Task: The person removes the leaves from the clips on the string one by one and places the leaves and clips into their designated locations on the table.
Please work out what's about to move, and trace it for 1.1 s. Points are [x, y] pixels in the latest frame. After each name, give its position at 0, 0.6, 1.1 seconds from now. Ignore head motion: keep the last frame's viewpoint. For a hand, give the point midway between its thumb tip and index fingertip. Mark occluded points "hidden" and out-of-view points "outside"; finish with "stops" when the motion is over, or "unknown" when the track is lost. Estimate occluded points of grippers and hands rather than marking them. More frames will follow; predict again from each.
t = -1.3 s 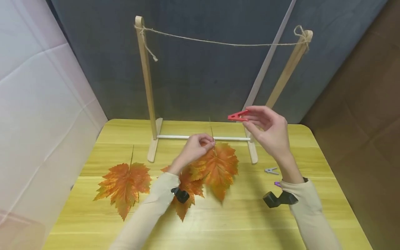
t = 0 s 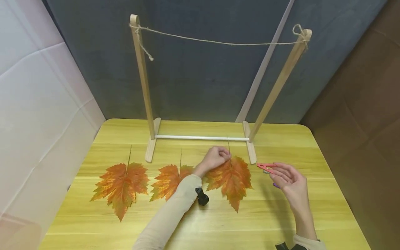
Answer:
red clothespin: [267, 168] [275, 190] [277, 197]
right hand: [263, 169] [271, 190] [272, 196]

